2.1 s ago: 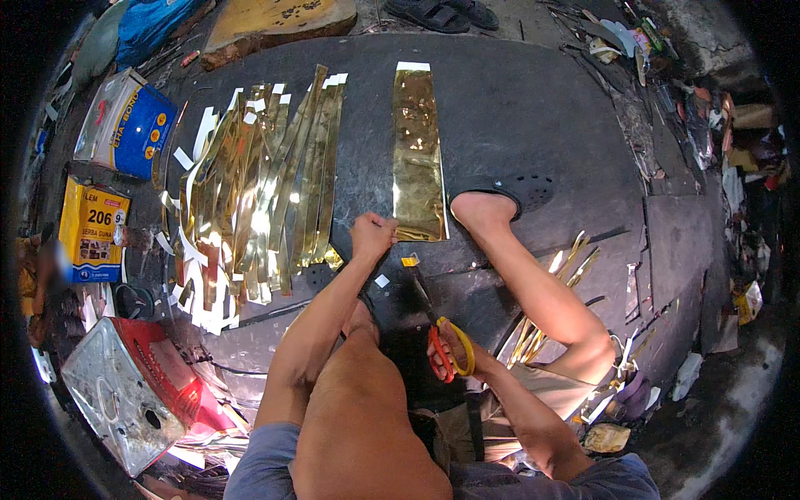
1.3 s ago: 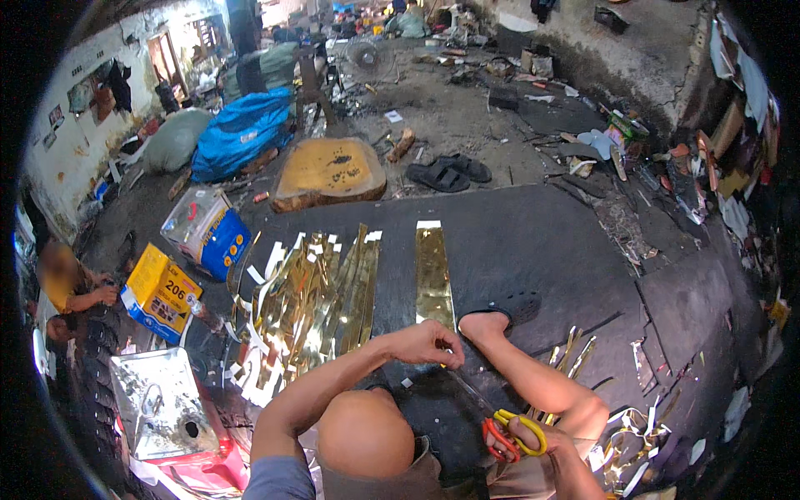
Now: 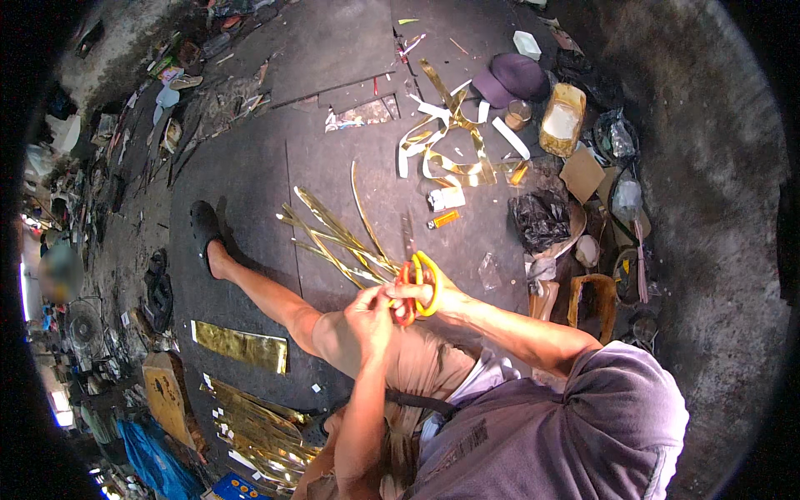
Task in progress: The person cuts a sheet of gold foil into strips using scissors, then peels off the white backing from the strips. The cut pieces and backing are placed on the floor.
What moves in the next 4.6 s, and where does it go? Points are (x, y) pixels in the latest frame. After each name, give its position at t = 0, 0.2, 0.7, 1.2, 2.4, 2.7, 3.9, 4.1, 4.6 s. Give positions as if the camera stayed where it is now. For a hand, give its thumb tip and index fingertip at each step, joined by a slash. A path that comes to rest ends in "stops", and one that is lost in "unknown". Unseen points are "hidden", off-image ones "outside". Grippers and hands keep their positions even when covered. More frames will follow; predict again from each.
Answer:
scissors with red and yellow handles: (415, 269) (427, 260) (500, 215) (345, 312) (322, 446) (326, 441) (332, 435) stops
gold foil sheet: (240, 346) (240, 346) (240, 346) (239, 344) (248, 437) (251, 434) (249, 430) (248, 427) (250, 434)
left hand: (385, 287)/(387, 286) (385, 275)/(392, 275) (291, 367)/(297, 372) (267, 350)/(256, 345) (275, 469)/(226, 456) (277, 463)/(230, 450) stops
right hand: (390, 292)/(394, 291) (410, 286)/(415, 280) (493, 215)/(497, 199) (350, 330)/(363, 325) (340, 475)/(345, 438) (330, 466)/(351, 434) (359, 458)/(351, 437) (346, 465)/(351, 436) (355, 459)/(354, 437)

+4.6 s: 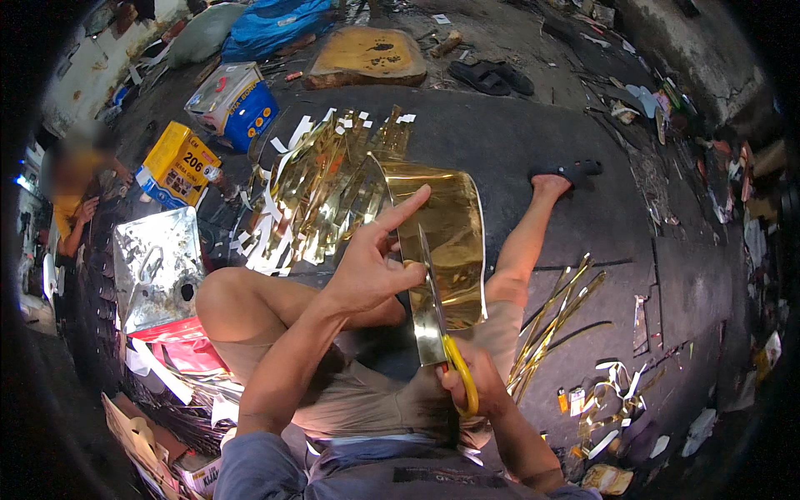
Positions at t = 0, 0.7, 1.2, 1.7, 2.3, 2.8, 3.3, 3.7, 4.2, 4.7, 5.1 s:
scissors with red and yellow handles: (446, 340) (445, 348) (446, 336) (441, 329) (440, 345) (438, 336) (434, 331) (439, 336) (443, 330) (447, 325) (456, 311)
gold foil sheet: (445, 227) (432, 219) (446, 223) (447, 204) (435, 198) (441, 193) (441, 199) (444, 206) (462, 221) (467, 210) (473, 230)
left hand: (419, 270)/(424, 194) (409, 248)/(403, 170) (427, 279)/(421, 186) (425, 278)/(417, 191) (413, 245)/(414, 160) (425, 282)/(420, 187) (424, 267)/(418, 176) (426, 276)/(417, 189) (430, 274)/(428, 185) (427, 259)/(432, 209) (438, 271)/(443, 228)
right hand: (432, 377)/(435, 360) (430, 390)/(437, 365) (436, 381)/(436, 351) (425, 375)/(430, 348) (429, 388)/(435, 373) (425, 385)/(432, 364) (423, 382)/(425, 352) (421, 385)/(434, 364) (440, 378)/(430, 340) (436, 367)/(435, 352) (444, 337)/(435, 328)

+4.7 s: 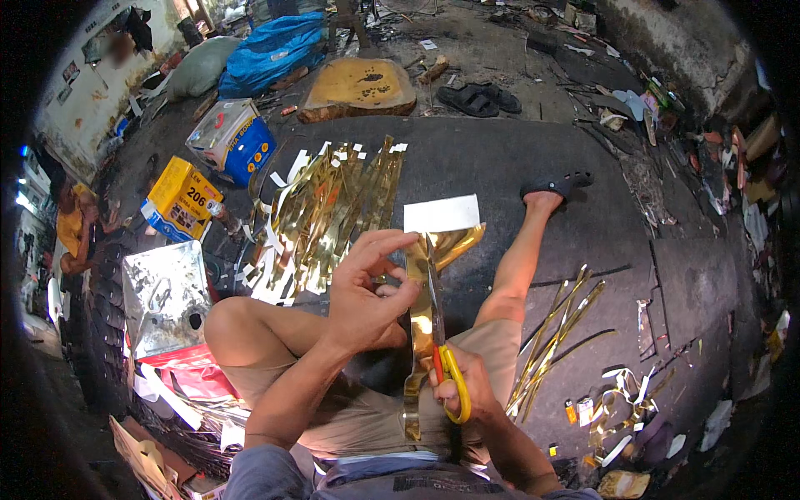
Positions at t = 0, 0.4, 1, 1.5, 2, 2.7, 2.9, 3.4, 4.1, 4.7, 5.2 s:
scissors with red and yellow handles: (441, 345) (449, 331) (511, 314) (517, 333) (474, 371) (453, 352) (451, 346) (450, 353) (454, 349) (457, 346) (451, 362)
gold foil sheet: (450, 235) (459, 253) (441, 297) (464, 279) (467, 232) (449, 249) (450, 250) (438, 244) (455, 256) (458, 259) (437, 250)
gold foil strip: hidden hidden (352, 268) (341, 244) stops
left hand: (415, 284)/(415, 237) (427, 294)/(429, 254) (390, 317)/(397, 298) (431, 323)/(432, 306) (449, 244)/(456, 219) (429, 280)/(436, 213) (426, 278)/(435, 213) (414, 258)/(408, 189) (438, 297)/(434, 218) (440, 300)/(437, 219) (419, 267)/(411, 191)
right hand: (431, 385)/(432, 371) (437, 356)/(430, 349) (529, 316)/(490, 332) (533, 335)/(496, 351) (485, 399)/(459, 395) (442, 396)/(441, 361) (441, 390)/(440, 359) (440, 388)/(443, 384) (441, 382)/(442, 376) (436, 381)/(444, 357) (436, 401)/(442, 380)

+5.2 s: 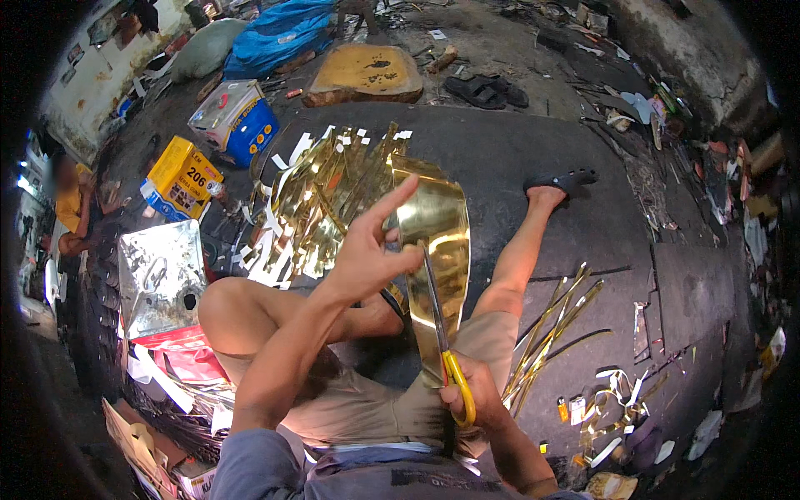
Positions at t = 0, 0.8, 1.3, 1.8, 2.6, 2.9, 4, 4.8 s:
scissors with red and yellow handles: (446, 351) (440, 349) (443, 339) (442, 335) (442, 334) (445, 331) (446, 322) (502, 294)
gold foil sheet: (438, 235) (435, 211) (440, 208) (449, 230) (443, 219) (445, 227) (455, 231) (450, 291)
left hand: (418, 252)/(413, 175) (419, 250)/(417, 171) (433, 283)/(428, 201) (433, 289)/(431, 203) (428, 267)/(419, 189) (434, 277)/(424, 194) (437, 277)/(435, 214) (348, 205)/(348, 171)
right hand: (429, 391)/(437, 370) (430, 393)/(431, 376) (428, 381)/(432, 367) (422, 374)/(430, 351) (424, 370)/(429, 354) (423, 360)/(425, 348) (424, 354)/(432, 346) (511, 319)/(480, 317)

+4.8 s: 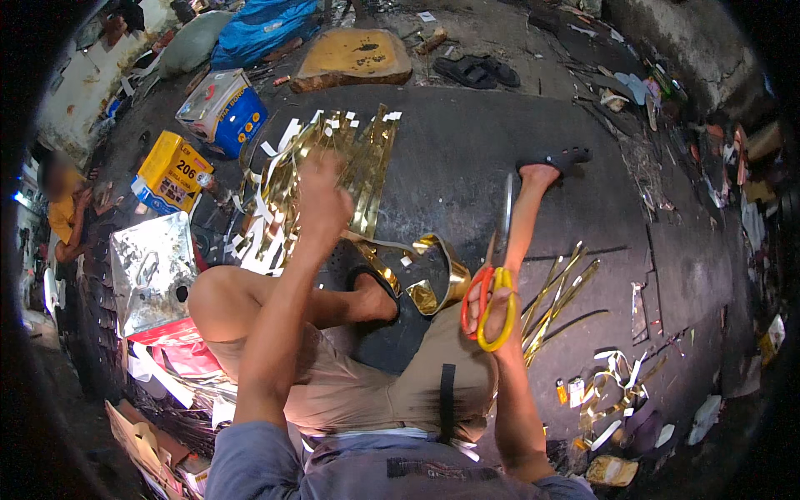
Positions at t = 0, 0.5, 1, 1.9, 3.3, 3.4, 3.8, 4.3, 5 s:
scissors with red and yellow handles: (496, 275) (508, 297) (465, 321) (433, 313) (436, 325) (434, 314) (439, 311) (436, 306) (436, 320)
gold foil sheet: (442, 272) (447, 267) (420, 178) (416, 200) (410, 206) (414, 209) (414, 212) (424, 213) (416, 194)
gold foil strip: (356, 237) (313, 210) stops
left hand: (337, 187)/(336, 153) (422, 296)/(420, 285) (418, 191)/(412, 151) (414, 238)/(412, 158) (406, 218)/(404, 152) (411, 236)/(412, 168) (421, 251)/(420, 178) (416, 239)/(414, 166) (412, 232)/(415, 159)
right hand: (506, 300)/(474, 299) (529, 302)/(487, 315) (462, 353)/(446, 352) (414, 356)/(425, 333) (424, 358)/(425, 348) (418, 351)/(422, 337) (419, 347)/(424, 336) (425, 325)/(419, 326) (424, 363)/(426, 346)

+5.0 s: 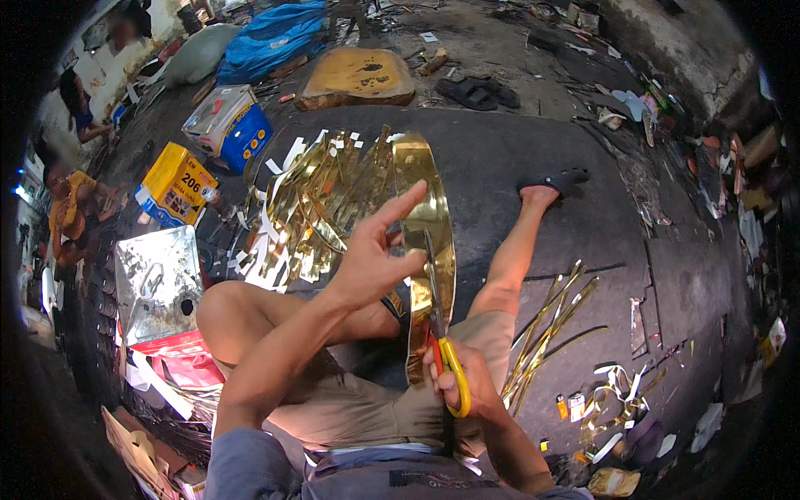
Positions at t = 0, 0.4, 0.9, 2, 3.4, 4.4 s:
scissors with red and yellow handles: (441, 337) (443, 334) (441, 330) (441, 328) (442, 323) (529, 304)
gold foil sheet: (428, 219) (429, 211) (430, 214) (432, 228) (440, 240) (430, 333)
left hand: (419, 253)/(424, 183) (430, 279)/(432, 205) (428, 271)/(430, 197) (432, 277)/(431, 202) (424, 263)/(429, 217) (377, 222)/(362, 205)
right hand: (430, 379)/(431, 362) (425, 371)/(430, 358) (424, 366)/(427, 350) (422, 366)/(429, 355) (421, 355)/(431, 347) (527, 302)/(510, 320)

